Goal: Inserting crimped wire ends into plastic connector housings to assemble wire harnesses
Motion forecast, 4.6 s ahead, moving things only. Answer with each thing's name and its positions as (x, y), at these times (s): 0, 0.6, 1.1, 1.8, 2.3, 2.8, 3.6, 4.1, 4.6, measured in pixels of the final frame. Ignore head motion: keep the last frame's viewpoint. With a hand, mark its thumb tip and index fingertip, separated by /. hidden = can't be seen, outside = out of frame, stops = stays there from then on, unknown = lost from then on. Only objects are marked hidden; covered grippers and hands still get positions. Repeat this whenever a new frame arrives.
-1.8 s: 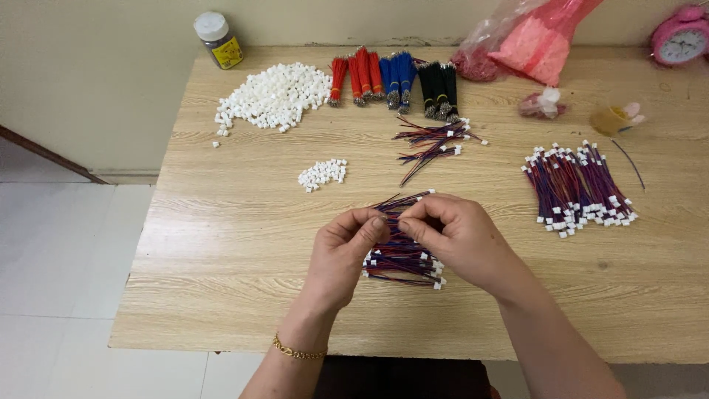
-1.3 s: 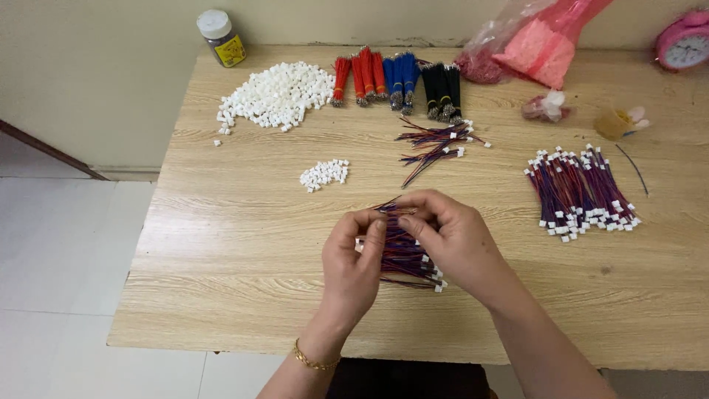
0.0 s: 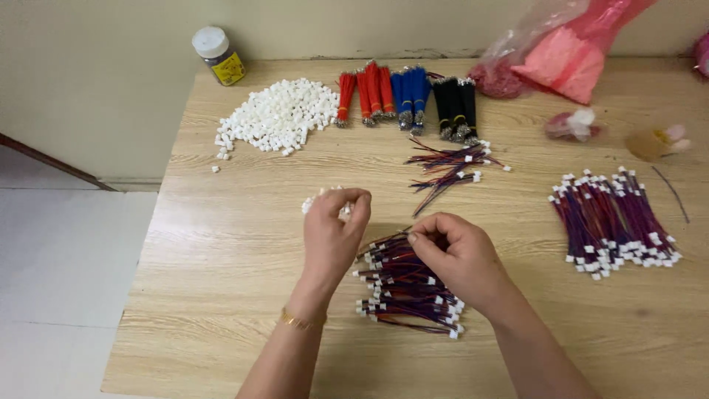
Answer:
red, blue and black wire harness: (408, 232) (406, 270) (407, 283) (406, 285) (409, 289) (414, 290) (404, 287) (401, 282) (401, 276)
small white connector housing: hidden (390, 270) (390, 280) (392, 283) (396, 286) (400, 287) (396, 286) (395, 279) (395, 272)
left hand: (369, 201)/(372, 198) (380, 267)/(393, 257) (379, 278)/(390, 268) (380, 282)/(392, 270) (387, 288)/(395, 279) (390, 289)/(396, 277) (389, 284)/(394, 280) (391, 280)/(396, 276) (387, 274)/(396, 267)
right hand: (410, 237)/(411, 237) (417, 286)/(412, 286) (418, 302)/(415, 301) (415, 306)/(414, 306) (422, 303)/(421, 307) (424, 307)/(425, 313) (411, 298)/(414, 304) (407, 290)/(411, 296) (407, 284)/(402, 284)

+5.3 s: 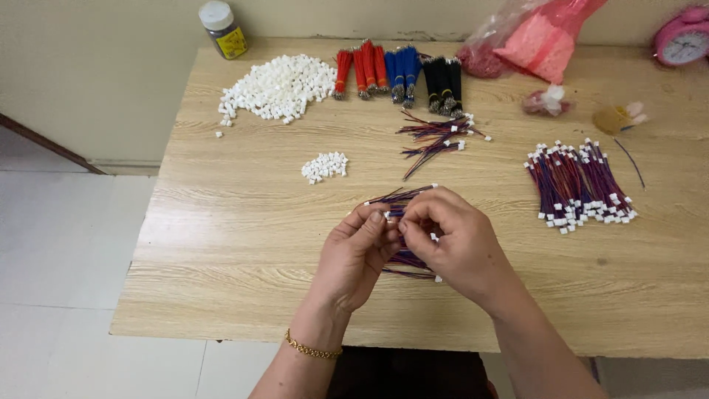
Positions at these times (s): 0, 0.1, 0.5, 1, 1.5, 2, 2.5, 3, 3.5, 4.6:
red, blue and black wire harness: (398, 215) (398, 213) (399, 214) (400, 215) (391, 204) (403, 196) (404, 192) hidden hidden hidden
small white connector housing: (387, 215) (387, 214) (388, 216) (389, 217) (386, 207) (369, 198) hidden hidden hidden hidden
red, blue and black wire harness: (423, 158) (423, 158) (423, 158) (423, 158) (423, 158) (424, 158) (439, 148) (423, 193) (425, 181) (397, 197)
left hand: (376, 214)/(385, 210) (377, 214)/(386, 209) (378, 215)/(388, 210) (380, 216)/(388, 210) (381, 211)/(384, 205) (370, 213)/(370, 207) (369, 206)/(369, 192) (416, 199)/(428, 194) (385, 195)/(388, 196) (388, 199)/(392, 200)
right hand: (402, 224)/(406, 227) (403, 223)/(408, 227) (406, 218)/(411, 227) (403, 218)/(412, 222) (397, 209)/(398, 208) (445, 139)/(452, 139) (463, 130)/(465, 131) (430, 192)/(437, 167) (475, 160)/(469, 166) (408, 197)/(402, 201)

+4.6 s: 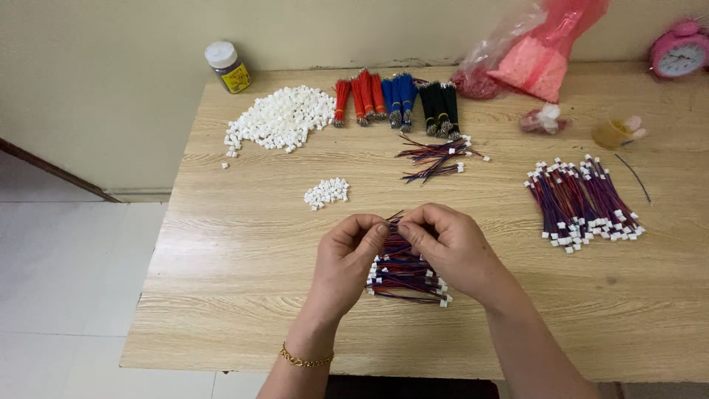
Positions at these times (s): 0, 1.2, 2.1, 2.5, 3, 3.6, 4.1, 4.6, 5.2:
red, blue and black wire harness: (394, 224) (394, 217) (398, 237) (399, 243) (399, 242) (400, 244) (399, 244) (391, 241) (392, 243)
left hand: (385, 227)/(390, 228) (350, 203)/(343, 197) (377, 236)/(381, 227) (378, 240)/(387, 230) (377, 240)/(387, 229) (380, 241)/(390, 232) (385, 244)/(391, 235) (373, 237)/(381, 231) (374, 238)/(383, 231)
right hand: (404, 224)/(399, 229) (397, 216)/(395, 220) (403, 243)/(404, 245) (405, 245)/(406, 249) (406, 247)/(404, 251) (405, 246)/(407, 253) (404, 247)/(405, 249) (396, 239)/(390, 241) (393, 248)/(398, 249)

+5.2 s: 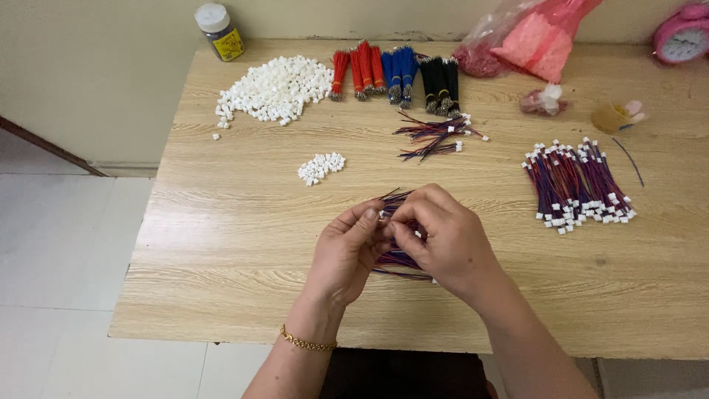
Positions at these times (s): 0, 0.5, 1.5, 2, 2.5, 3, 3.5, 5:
red, blue and black wire harness: (390, 218) (392, 218) (396, 204) (401, 199) hidden hidden hidden hidden
small white connector housing: (381, 215) (382, 215) (372, 205) (368, 201) hidden hidden hidden hidden
red, blue and black wire harness: hidden hidden hidden hidden (427, 126) (431, 120) (408, 192) (402, 208)
left hand: (371, 213)/(381, 206) (372, 214)/(380, 207) (374, 209)/(377, 204) (364, 212)/(367, 205) (361, 216)/(367, 209) (365, 195)/(359, 177) (396, 196)/(406, 190) (389, 219)/(398, 205)
right hand: (392, 223)/(397, 224) (395, 220)/(401, 224) (405, 194)/(407, 188) (455, 146)/(460, 145) (445, 131)/(446, 121) (457, 120)/(445, 127) (426, 189)/(409, 195) (404, 206)/(406, 227)

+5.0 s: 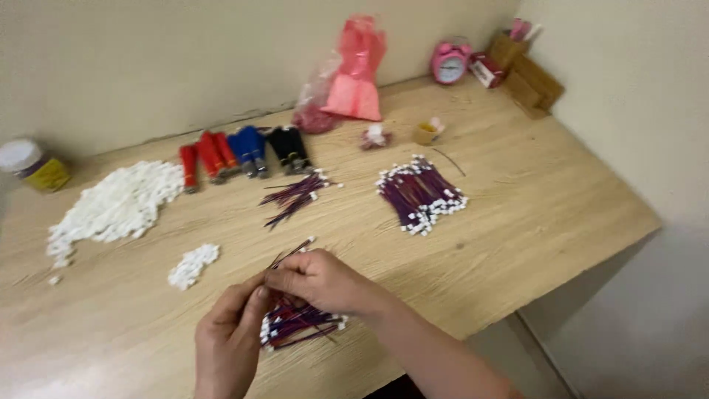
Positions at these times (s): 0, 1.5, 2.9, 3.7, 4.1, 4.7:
red, blue and black wire harness: (268, 279) (291, 269) (272, 306) stops
left hand: (262, 294)/(267, 276) (266, 285)/(269, 273) (259, 309)/(264, 297) (258, 310)/(265, 297) (265, 310)/(269, 296) (260, 308)/(267, 294)
right hand: (264, 279)/(276, 297) (325, 253)/(313, 252) (273, 309)/(275, 310) (274, 309)/(275, 312) (281, 303)/(282, 305) (275, 308)/(279, 309)

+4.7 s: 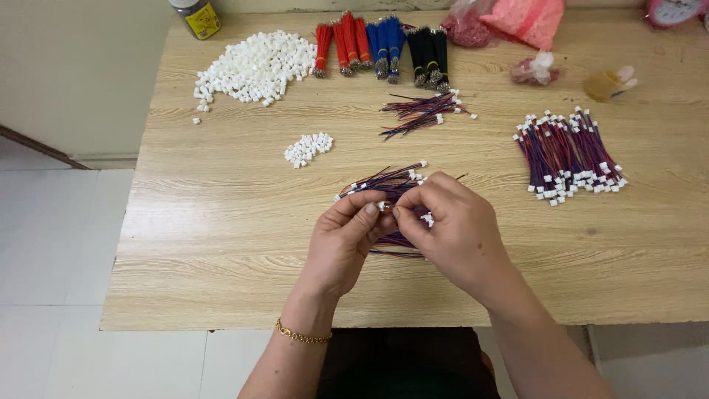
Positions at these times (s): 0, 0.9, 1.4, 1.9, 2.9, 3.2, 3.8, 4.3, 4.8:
red, blue and black wire harness: (391, 207) (389, 208) (386, 206) (378, 188) (390, 194) (399, 188) (379, 208) (380, 201) (379, 195)
left hand: (373, 206)/(382, 196) (372, 208)/(378, 198) (371, 206)/(378, 196) (359, 187)/(369, 176) (386, 204)/(395, 205) (357, 207)/(362, 213) (371, 211)/(376, 211) (369, 200)/(373, 199) (366, 197)/(370, 197)
right hand: (398, 210)/(401, 212) (397, 207)/(397, 207) (392, 207)/(391, 207) (388, 202)/(387, 197) (398, 181)/(394, 186) (447, 161)/(440, 171) (387, 204)/(381, 207) (393, 201)/(389, 203) (391, 198)/(388, 200)

